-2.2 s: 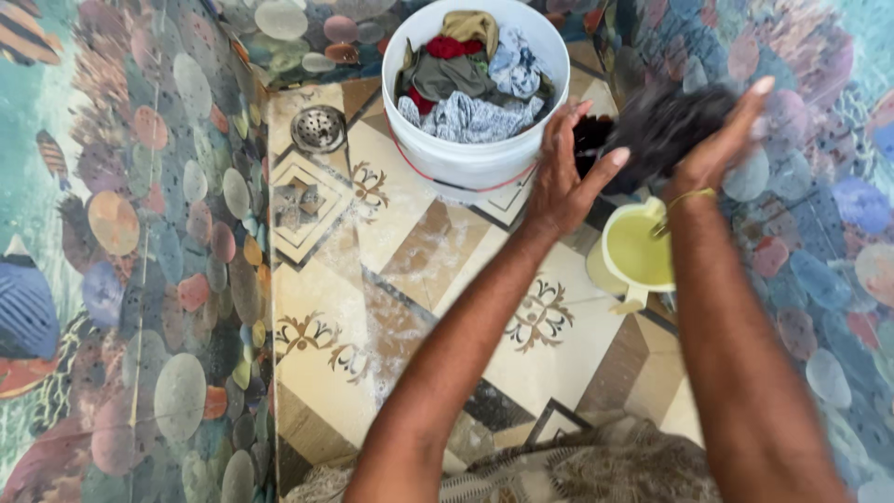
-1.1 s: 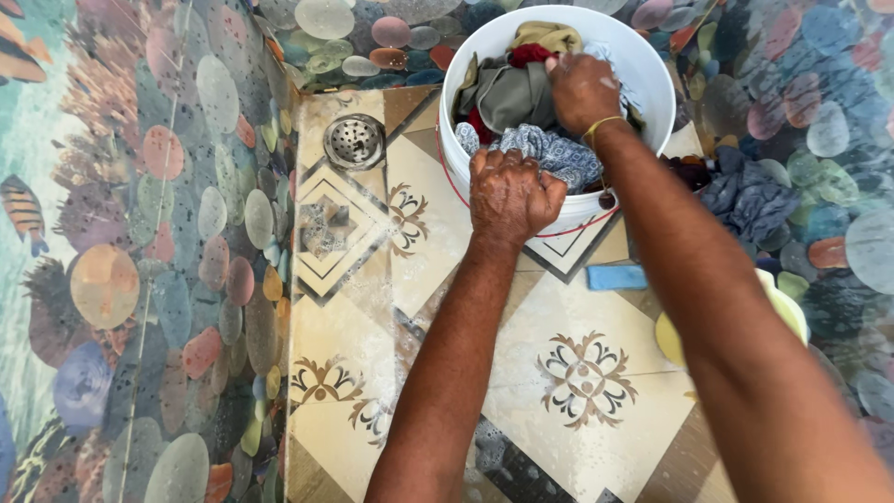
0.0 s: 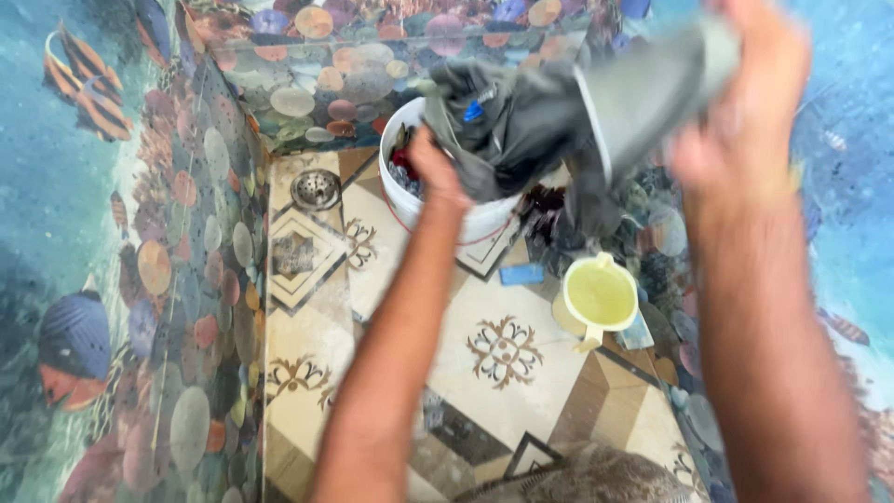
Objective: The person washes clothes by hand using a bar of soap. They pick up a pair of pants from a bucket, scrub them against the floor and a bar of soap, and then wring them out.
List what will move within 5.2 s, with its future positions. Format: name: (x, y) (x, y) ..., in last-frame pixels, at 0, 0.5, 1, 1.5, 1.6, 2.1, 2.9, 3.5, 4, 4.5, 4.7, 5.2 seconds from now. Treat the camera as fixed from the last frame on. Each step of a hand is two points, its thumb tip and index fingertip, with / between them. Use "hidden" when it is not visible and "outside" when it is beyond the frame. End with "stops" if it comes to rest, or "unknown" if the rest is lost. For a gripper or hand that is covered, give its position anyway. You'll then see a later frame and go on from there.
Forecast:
olive green pants: (559, 119) (392, 332) (388, 367) (371, 388) (371, 389) (394, 355) (493, 349) (486, 347) (480, 367) stops
left hand: (427, 117)/(452, 105) (355, 356)/(325, 334) (325, 379)/(313, 365) (306, 401)/(292, 382) (309, 394)/(291, 370) (387, 356)/(400, 341) (532, 438)/(524, 430) (499, 358)/(484, 333) (481, 395)/(470, 413) (452, 366)/(419, 320) (444, 323)/(436, 302) (416, 337)/(426, 326)
right hand: outside (447, 360)/(452, 357) (443, 445)/(448, 433) (434, 469)/(437, 455) (427, 475)/(435, 460) (417, 383)/(409, 376) (518, 310)/(500, 313) (485, 324)/(472, 330) (495, 320)/(482, 327) (486, 343)/(470, 340) (512, 337)/(492, 329) (541, 345)/(516, 345)

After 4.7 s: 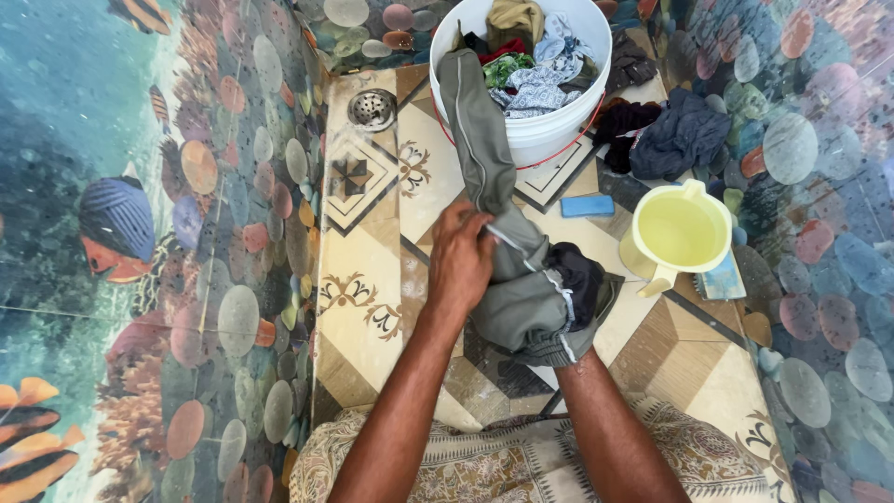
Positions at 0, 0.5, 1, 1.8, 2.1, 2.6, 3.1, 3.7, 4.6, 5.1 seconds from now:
olive green pants: (524, 279) (524, 281) (527, 295) (533, 271) (535, 275) (548, 283) (555, 279) (534, 297) (531, 300) (537, 306)
left hand: (492, 240)/(486, 218) (462, 242)/(473, 233) (464, 283)/(469, 274) (508, 295)/(506, 305) (522, 301)/(523, 290) (511, 280)/(503, 258) (512, 292)/(517, 296) (477, 264)/(484, 265) (491, 266)/(492, 265) (452, 250)/(416, 238)
right hand: (564, 264)/(543, 257) (594, 275)/(567, 275) (556, 270)/(532, 271) (569, 272)/(552, 274) (567, 267)/(552, 269) (569, 268)/(553, 272) (563, 270)/(548, 273) (524, 295)/(513, 301) (532, 298)/(521, 303) (539, 287)/(526, 293)

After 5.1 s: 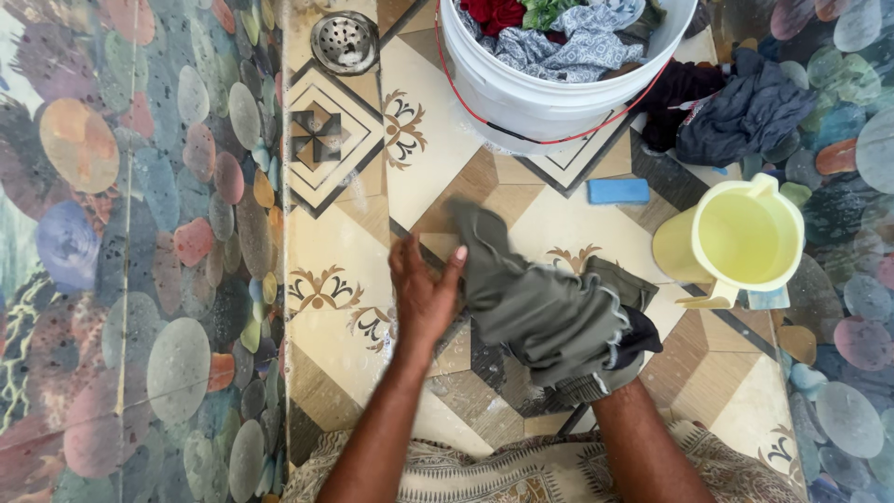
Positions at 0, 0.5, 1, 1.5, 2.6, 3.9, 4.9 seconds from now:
olive green pants: (552, 314) (541, 313) (544, 307) (558, 318) (569, 295) (481, 266) (569, 282)
left hand: (457, 247)/(409, 227) (456, 248)/(458, 239) (442, 262)/(450, 226) (497, 276)/(501, 279) (573, 361)/(570, 340) (411, 284)/(385, 292) (664, 458)/(665, 421)
right hand: (557, 293)/(538, 296) (536, 289)/(518, 291) (549, 290)/(531, 291) (561, 296)/(540, 298) (549, 292)/(530, 292) (614, 154)/(630, 112) (576, 244)/(561, 216)

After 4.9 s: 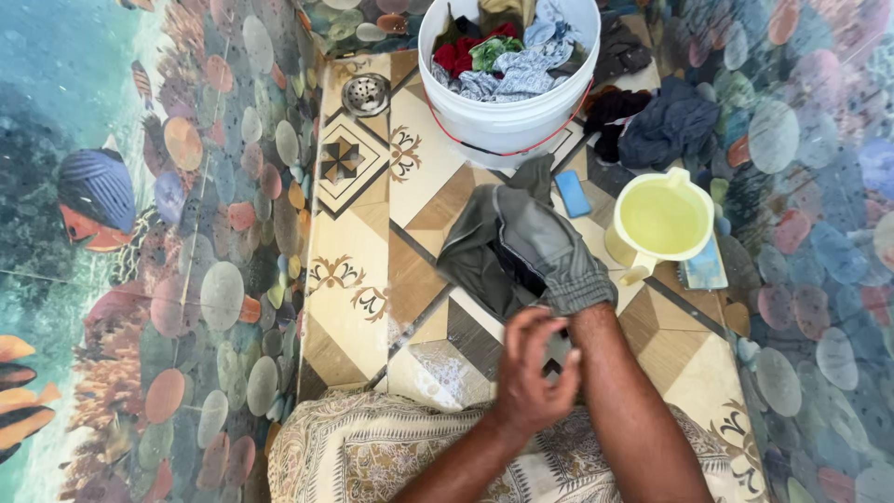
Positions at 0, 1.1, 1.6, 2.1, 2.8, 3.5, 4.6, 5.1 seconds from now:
olive green pants: (524, 249) (544, 246) (556, 254) (528, 251) (546, 256) (533, 270) (521, 258) (529, 250)
left hand: (566, 349)/(560, 316) (548, 317)/(536, 316) (523, 296)/(512, 258) (503, 271)/(504, 272) (547, 330)/(548, 321) (499, 276)/(496, 276) (518, 280)/(523, 282) (535, 301)/(536, 303)
right hand: (527, 220)/(514, 199) (542, 241)/(540, 226) (576, 244)/(569, 228) (525, 243)/(504, 231) (529, 269)/(522, 250) (530, 281)/(529, 268) (518, 278)/(514, 270) (516, 244)/(508, 235)

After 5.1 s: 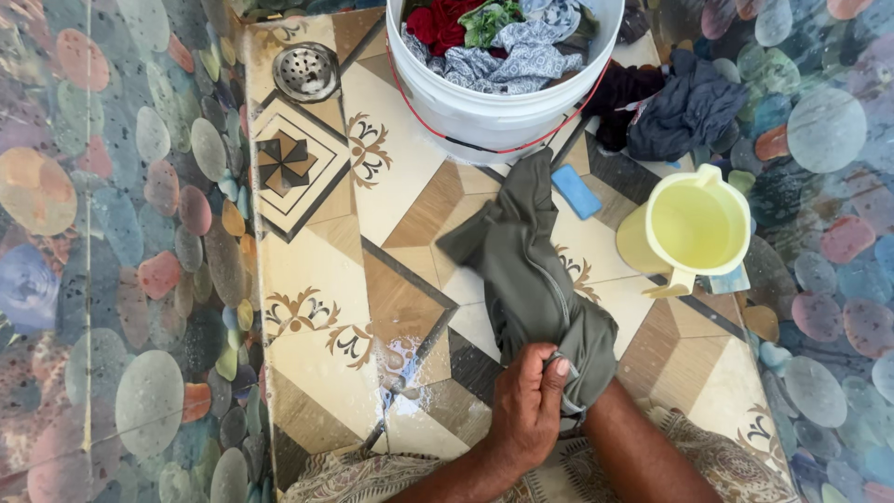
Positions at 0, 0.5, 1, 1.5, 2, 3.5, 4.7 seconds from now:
olive green pants: (538, 286) (559, 291) (561, 298) (542, 305) (455, 301) (498, 297) (483, 273)
left hand: (560, 362)/(557, 359) (603, 410)/(585, 394) (587, 401)/(575, 352) (502, 318)/(506, 312) (339, 280)/(341, 272) (360, 261)/(346, 236) (422, 281)/(442, 282)
right hand: (519, 278)/(502, 261) (545, 277)/(524, 260) (553, 287)/(531, 278) (489, 286)/(480, 287) (471, 355)/(456, 352) (571, 295)/(631, 239) (533, 251)/(526, 237)

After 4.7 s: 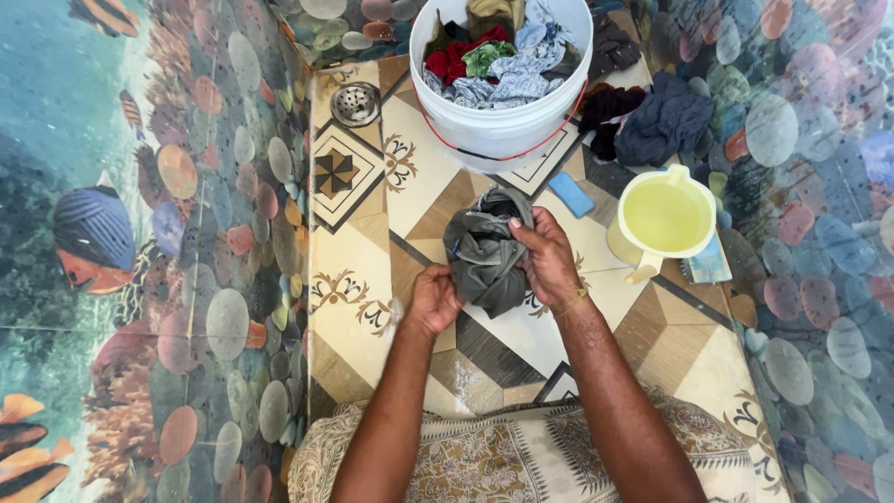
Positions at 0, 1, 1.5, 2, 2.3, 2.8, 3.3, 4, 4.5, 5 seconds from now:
olive green pants: (489, 251) (477, 253) (507, 226) (374, 66) (447, 239) (449, 244) (463, 252) (461, 253) (475, 244) (473, 250)
blue soap bar: (570, 194) (570, 194) (570, 194) (570, 194) (570, 194) (563, 173) (577, 193) (594, 186) (385, 239) (479, 198)
left hand: (446, 266)/(462, 268) (382, 236)/(379, 221) (418, 167)/(421, 147) (273, 25)/outside (336, 262)/(316, 244) (414, 305)/(376, 265) (415, 300)/(377, 262) (415, 298)/(377, 262) (413, 300)/(374, 258) (416, 289)/(382, 271)
right hand: (515, 222)/(512, 214) (548, 228)/(553, 215) (623, 195)/(630, 179) (486, 107)/(515, 17) (410, 316)/(401, 300) (561, 187)/(577, 169) (580, 211)/(579, 183) (594, 167)/(602, 164) (382, 257)/(381, 230) (475, 207)/(480, 195)

